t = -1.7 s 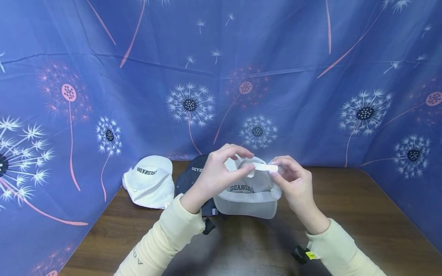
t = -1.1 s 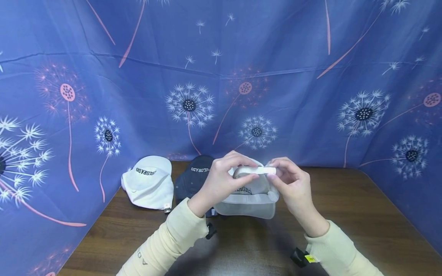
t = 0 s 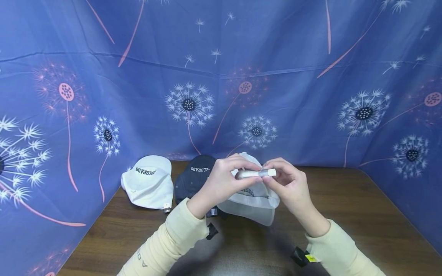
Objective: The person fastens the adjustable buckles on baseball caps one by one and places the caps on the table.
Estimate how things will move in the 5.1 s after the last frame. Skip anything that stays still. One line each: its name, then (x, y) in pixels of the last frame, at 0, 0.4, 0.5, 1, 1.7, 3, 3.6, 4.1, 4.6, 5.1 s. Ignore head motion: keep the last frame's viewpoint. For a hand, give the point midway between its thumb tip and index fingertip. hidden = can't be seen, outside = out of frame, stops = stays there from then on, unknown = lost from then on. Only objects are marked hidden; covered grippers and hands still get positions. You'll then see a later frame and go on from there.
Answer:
left hand: (266, 176) (265, 177) (264, 176) (264, 167) (263, 152) (257, 161) (256, 162) (256, 163) (257, 160) (259, 159)
right hand: (268, 175) (267, 175) (268, 173) (272, 163) (270, 149) (278, 157) (283, 158) (282, 165) (268, 177) (265, 165)

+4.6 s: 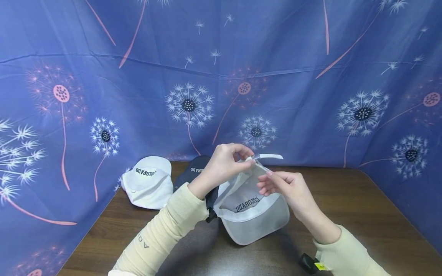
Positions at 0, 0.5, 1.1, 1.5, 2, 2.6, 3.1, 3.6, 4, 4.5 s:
white baseball cap: (251, 202) (253, 203) (254, 201) (254, 201) (254, 201) (254, 197) (256, 197) (257, 197) (258, 192) (254, 176)
left hand: (258, 160) (259, 159) (261, 161) (263, 165) (263, 168) (243, 166) (229, 178) (235, 189) (240, 191) (238, 174)
right hand: (269, 177) (265, 165) (264, 161) (267, 164) (268, 166) (272, 166) (275, 167) (276, 168) (279, 165) (286, 164)

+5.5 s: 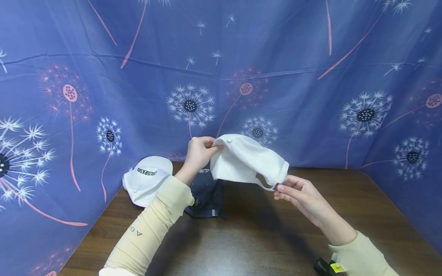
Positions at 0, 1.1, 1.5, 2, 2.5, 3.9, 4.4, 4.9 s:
white baseball cap: (247, 159) (248, 167) (253, 173) (261, 180) (271, 178) (294, 172) (307, 184) (312, 195)
left hand: (226, 146) (235, 140) (244, 146) (250, 153) (254, 156) (266, 170) (278, 180) (284, 190)
right hand: (281, 189) (289, 167) (277, 164) (281, 169) (291, 164) (317, 162) (333, 174) (337, 188)

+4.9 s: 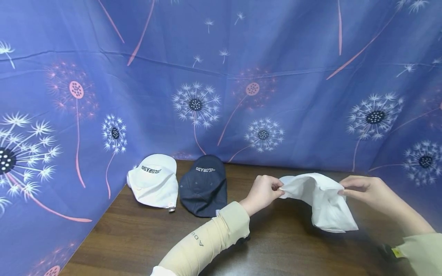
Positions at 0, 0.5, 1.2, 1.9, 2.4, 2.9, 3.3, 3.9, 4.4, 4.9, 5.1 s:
white baseball cap: (320, 199) (321, 202) (324, 205) (324, 205) (323, 205) (324, 206) (331, 204) stops
left hand: (290, 192) (293, 197) (296, 197) (300, 197) (302, 199) (292, 193) (282, 188) (261, 184) (236, 182) (205, 182) (197, 185)
right hand: (345, 192) (346, 197) (348, 197) (348, 200) (345, 197) (334, 184) (313, 176) (278, 175) (256, 172) (238, 178) (234, 180)

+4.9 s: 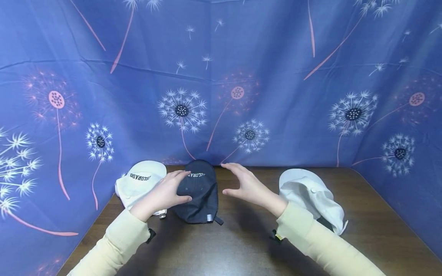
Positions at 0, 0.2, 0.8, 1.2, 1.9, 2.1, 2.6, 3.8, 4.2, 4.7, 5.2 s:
dark navy baseball cap: (196, 192) (196, 192) (196, 192) (195, 191) (197, 190) (198, 190) (199, 189) (213, 184) (218, 185) (226, 187) (235, 191)
left hand: (194, 185) (186, 189) (179, 198) (180, 200) (182, 196) (182, 194) (186, 186) (202, 168) (206, 169) (213, 171) (221, 175)
right hand: (226, 179) (222, 181) (209, 197) (208, 199) (210, 197) (211, 196) (214, 191) (229, 172) (234, 173) (244, 172) (255, 177)

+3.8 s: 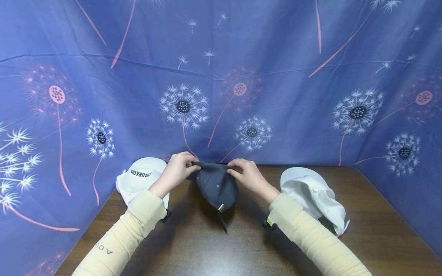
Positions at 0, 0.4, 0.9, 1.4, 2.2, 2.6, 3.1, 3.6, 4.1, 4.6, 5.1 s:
dark navy baseball cap: (215, 184) (221, 185) (229, 188) (238, 192) (242, 190) (242, 190) (240, 190) (240, 191) (240, 191) (240, 191) (237, 189)
left hand: (203, 166) (207, 167) (215, 169) (223, 174) (222, 169) (228, 183) (232, 181) (233, 173) (236, 169) (234, 165) (231, 162)
right hand: (231, 170) (236, 171) (247, 171) (257, 176) (261, 173) (261, 171) (259, 171) (259, 173) (262, 170) (271, 183) (263, 192)

